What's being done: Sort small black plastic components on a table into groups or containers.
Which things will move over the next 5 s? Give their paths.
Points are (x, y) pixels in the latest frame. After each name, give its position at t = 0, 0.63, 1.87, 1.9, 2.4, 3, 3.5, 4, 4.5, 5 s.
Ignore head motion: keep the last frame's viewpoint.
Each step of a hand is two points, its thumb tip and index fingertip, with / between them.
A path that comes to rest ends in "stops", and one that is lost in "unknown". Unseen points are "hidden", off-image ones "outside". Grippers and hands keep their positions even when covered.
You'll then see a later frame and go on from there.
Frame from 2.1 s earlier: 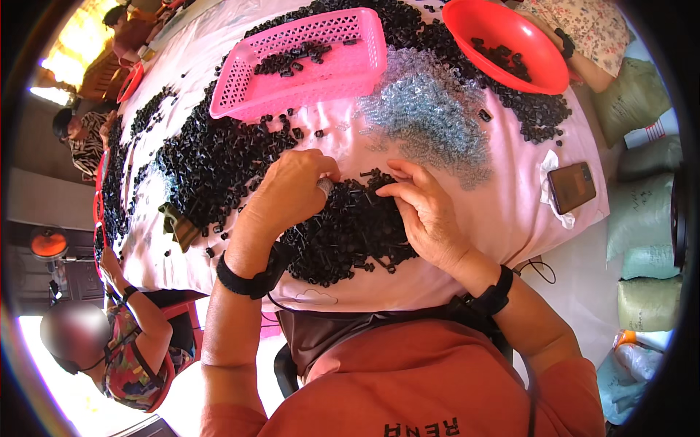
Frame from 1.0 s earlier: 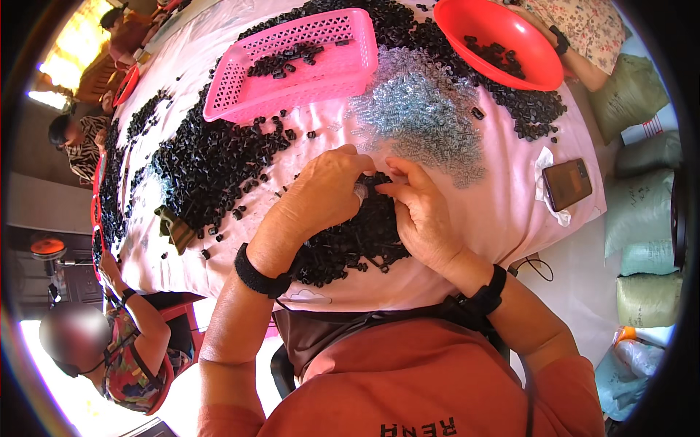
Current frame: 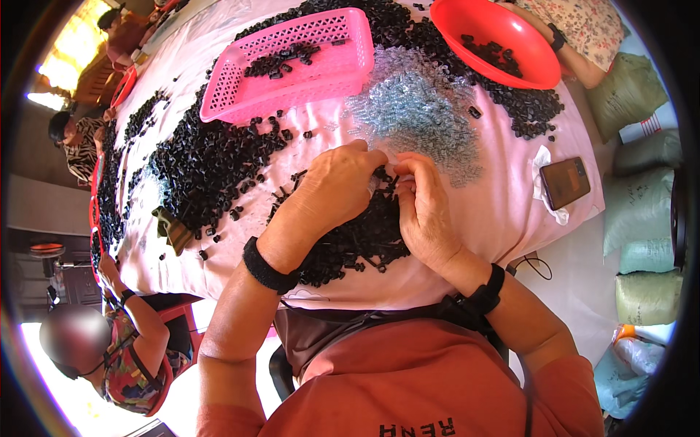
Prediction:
left hand: (359, 182)/(378, 162) (357, 180)/(376, 165) (349, 190)/(354, 180) (350, 190)/(354, 180) (344, 174)/(360, 163) (375, 184)/(389, 172) (360, 177)/(368, 167) (366, 185)/(384, 176) (366, 183)/(380, 173) (297, 152)/(310, 135)

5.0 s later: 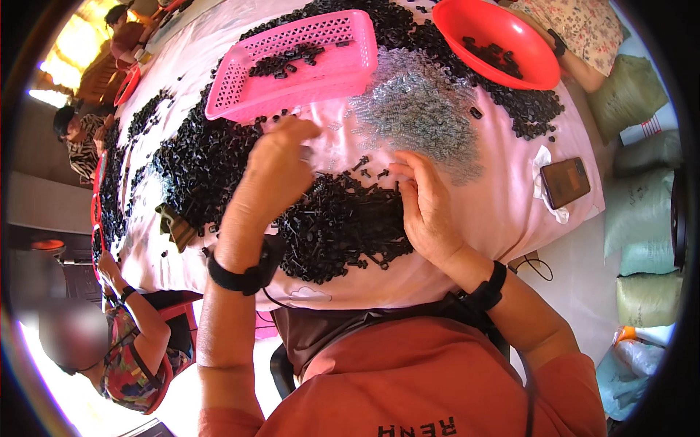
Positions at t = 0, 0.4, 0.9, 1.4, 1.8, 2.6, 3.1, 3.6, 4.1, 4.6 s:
left hand: (300, 151)/(313, 133) (322, 170)/(343, 153) (306, 191)/(328, 177) (322, 176)/(343, 163) (321, 153)/(337, 146) (319, 189)/(329, 177) (321, 185)/(333, 175) (324, 151)/(336, 141) (337, 149)/(353, 141) (275, 223)/(287, 210)
right hand: (405, 184)/(399, 155) (400, 186)/(386, 159) (370, 220)/(372, 187) (376, 214)/(378, 188) (373, 213)/(379, 176) (381, 217)/(373, 195) (377, 218)/(372, 192) (365, 228)/(365, 193) (366, 226)/(364, 192) (375, 219)/(369, 187)

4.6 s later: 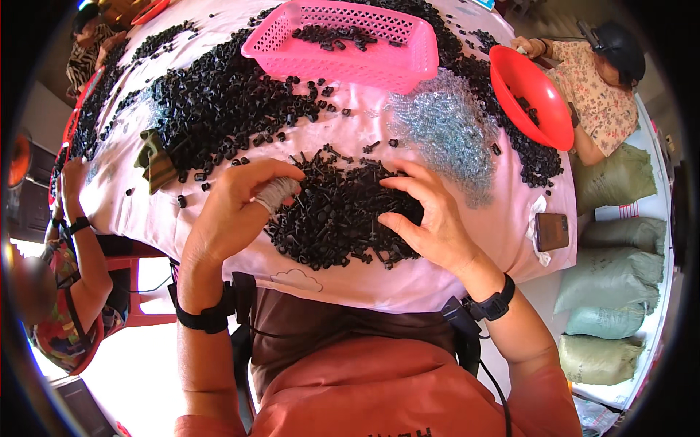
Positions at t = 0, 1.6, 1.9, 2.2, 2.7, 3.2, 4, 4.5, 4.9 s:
left hand: (282, 189)/(299, 180) (272, 178)/(284, 164) stops
right hand: (384, 217)/(389, 183) (373, 171)/(370, 164) (363, 138)/(358, 133) (364, 172)/(353, 169) (360, 177)/(352, 172) (366, 165)/(359, 158) (386, 185)/(381, 177) (347, 202)/(335, 191) (328, 213)/(312, 196)

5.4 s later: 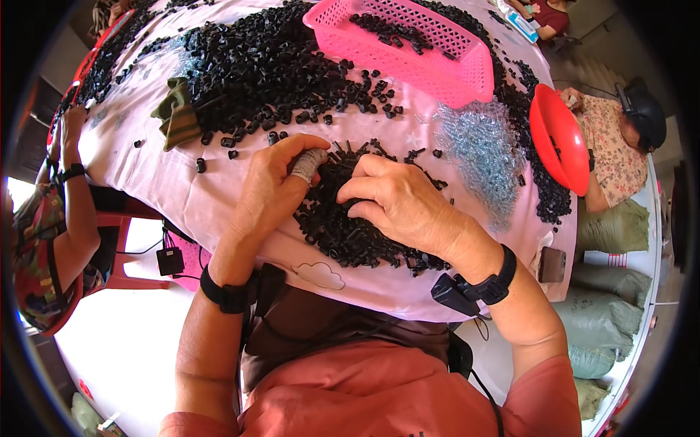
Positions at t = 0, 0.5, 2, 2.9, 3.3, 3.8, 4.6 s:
right hand: (354, 212)/(350, 200) (366, 193)/(361, 192) (358, 187)/(357, 179) (390, 202)/(385, 190) (387, 201)/(386, 190) (375, 166)/(370, 162) (371, 175)/(374, 169)

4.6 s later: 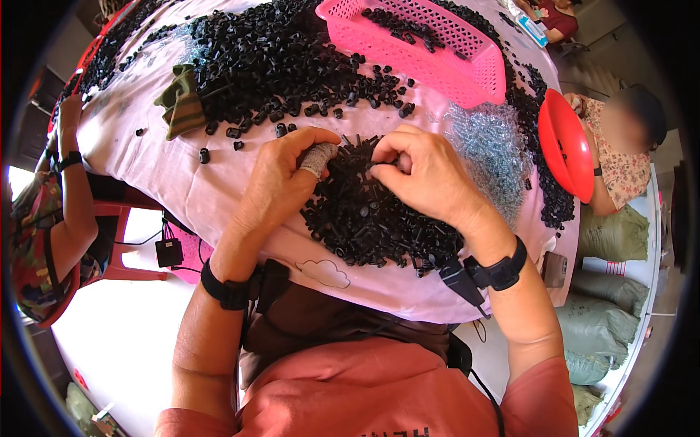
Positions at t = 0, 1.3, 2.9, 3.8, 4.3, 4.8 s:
right hand: (380, 171)/(383, 164) (414, 119)/(411, 107) (391, 204)/(373, 194) (402, 138)/(399, 130) (374, 198)/(368, 191) (397, 141)/(389, 133)

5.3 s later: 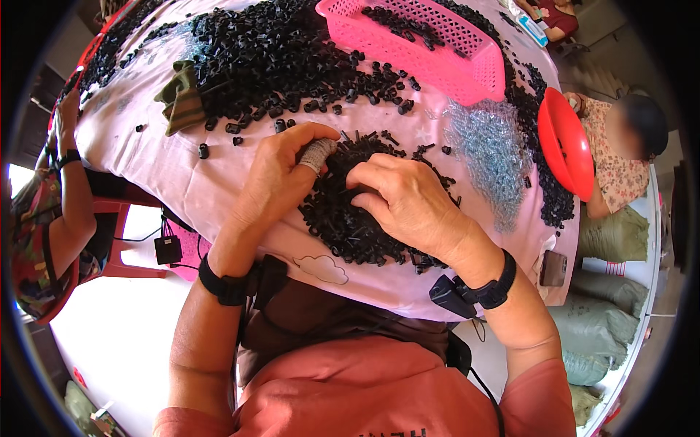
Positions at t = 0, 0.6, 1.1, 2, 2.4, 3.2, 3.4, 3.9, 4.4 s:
left hand: (319, 154)/(334, 137) (318, 152)/(336, 138) (315, 151)/(335, 139) (318, 151)/(337, 136) (317, 157)/(333, 137) (318, 160)/(334, 137) (318, 158)/(334, 136) (318, 159)/(335, 138) (318, 246)/(335, 216)
right hand: (358, 199)/(358, 186) (393, 152)/(388, 141) (378, 217)/(364, 206) (409, 106)/(410, 80) (369, 214)/(360, 204) (382, 191)/(378, 185) (383, 199)/(381, 193) (386, 168)/(382, 162) (358, 255)/(355, 229)

